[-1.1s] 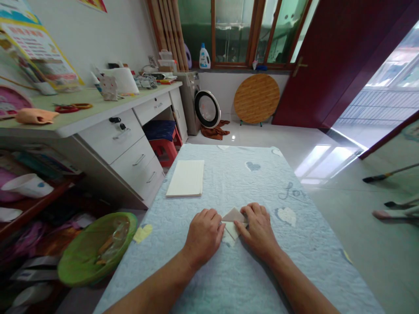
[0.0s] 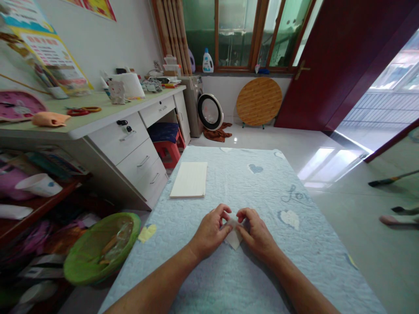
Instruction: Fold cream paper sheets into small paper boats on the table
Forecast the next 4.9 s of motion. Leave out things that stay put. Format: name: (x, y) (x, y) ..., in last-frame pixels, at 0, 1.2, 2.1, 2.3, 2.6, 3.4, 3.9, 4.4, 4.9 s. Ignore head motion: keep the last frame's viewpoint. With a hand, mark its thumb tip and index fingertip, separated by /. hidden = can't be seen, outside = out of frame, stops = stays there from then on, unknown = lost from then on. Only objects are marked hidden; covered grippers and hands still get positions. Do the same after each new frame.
small folded cream paper: (234, 230) (235, 226) (235, 223) stops
left hand: (230, 228)/(233, 216) (225, 228)/(232, 230) (228, 225)/(227, 228) (227, 224)/(225, 227) (226, 223)/(224, 226) (226, 223)/(223, 226) (223, 223)/(224, 223) (232, 239)/(238, 231) (232, 239)/(237, 233)
right hand: (241, 227)/(237, 220) (245, 230)/(240, 231) (243, 223)/(244, 228) (243, 222)/(244, 227) (243, 220)/(245, 226) stops

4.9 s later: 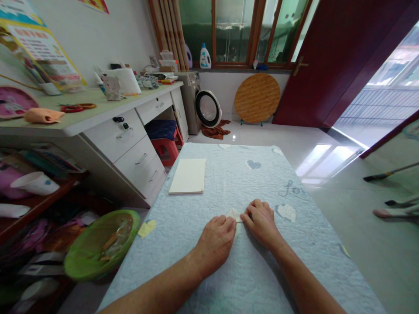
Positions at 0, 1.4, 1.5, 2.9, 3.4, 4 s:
left hand: (230, 233)/(235, 227) (218, 237)/(225, 227) (217, 236)/(225, 226) (233, 217)/(232, 218) (239, 217)/(235, 203) (238, 216)/(240, 205)
right hand: (243, 214)/(246, 219) (242, 216)/(242, 212) (244, 216)/(242, 212) (243, 219)/(241, 219) (242, 212)/(246, 206) (235, 219)/(238, 216)

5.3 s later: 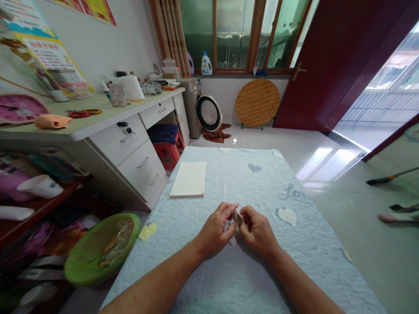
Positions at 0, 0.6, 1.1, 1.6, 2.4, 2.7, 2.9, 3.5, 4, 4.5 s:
left hand: (236, 225)/(242, 206) (237, 225)/(234, 210) (236, 219)/(234, 215) (238, 218)/(230, 207) (242, 232)/(238, 210) (241, 227)/(235, 209) (235, 222)/(236, 211) (230, 231)/(237, 223) (237, 235)/(238, 223) (234, 228)/(235, 225)
right hand: (241, 222)/(240, 220) (242, 218)/(244, 221) (243, 222)/(238, 217) (240, 221)/(241, 224) (242, 214)/(244, 221) (237, 218)/(240, 213) (239, 218)/(243, 213) (243, 225)/(238, 223) (243, 230)/(238, 224) (241, 224)/(239, 227)

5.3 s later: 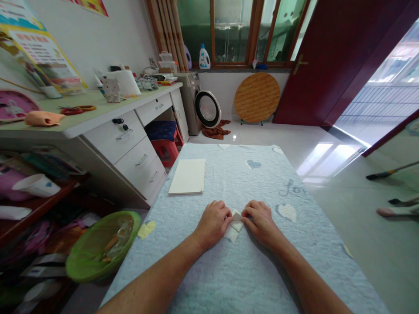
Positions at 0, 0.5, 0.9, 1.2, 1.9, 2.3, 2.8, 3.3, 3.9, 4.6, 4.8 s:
left hand: (232, 218)/(231, 221) (232, 216)/(229, 217) (231, 217)/(228, 218) (228, 215)/(227, 217) (232, 225)/(236, 224) (229, 216)/(234, 214) (232, 220)/(236, 219) (234, 230)/(240, 220) (233, 231)/(240, 221) (231, 231)/(233, 233) (231, 228)/(233, 232)

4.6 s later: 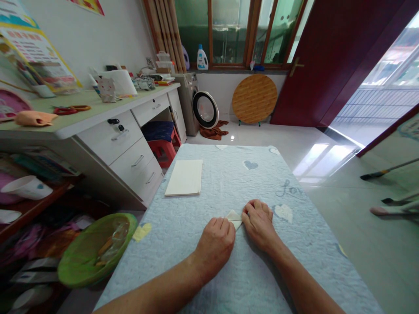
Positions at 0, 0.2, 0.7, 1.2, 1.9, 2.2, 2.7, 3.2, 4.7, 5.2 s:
left hand: (228, 232)/(230, 234) (228, 229)/(230, 233) (229, 219)/(235, 220) (231, 220)/(236, 216) (228, 227)/(227, 230) (230, 227)/(230, 228) (230, 221)/(228, 222) stops
right hand: (244, 213)/(243, 216) (238, 217)/(241, 219) (236, 220)/(237, 219) (241, 219)/(238, 222) (241, 227)/(239, 227) (239, 225)/(240, 228) (240, 218)/(240, 224) (240, 218)/(241, 223) (240, 219)/(243, 224) (241, 222)/(242, 222)

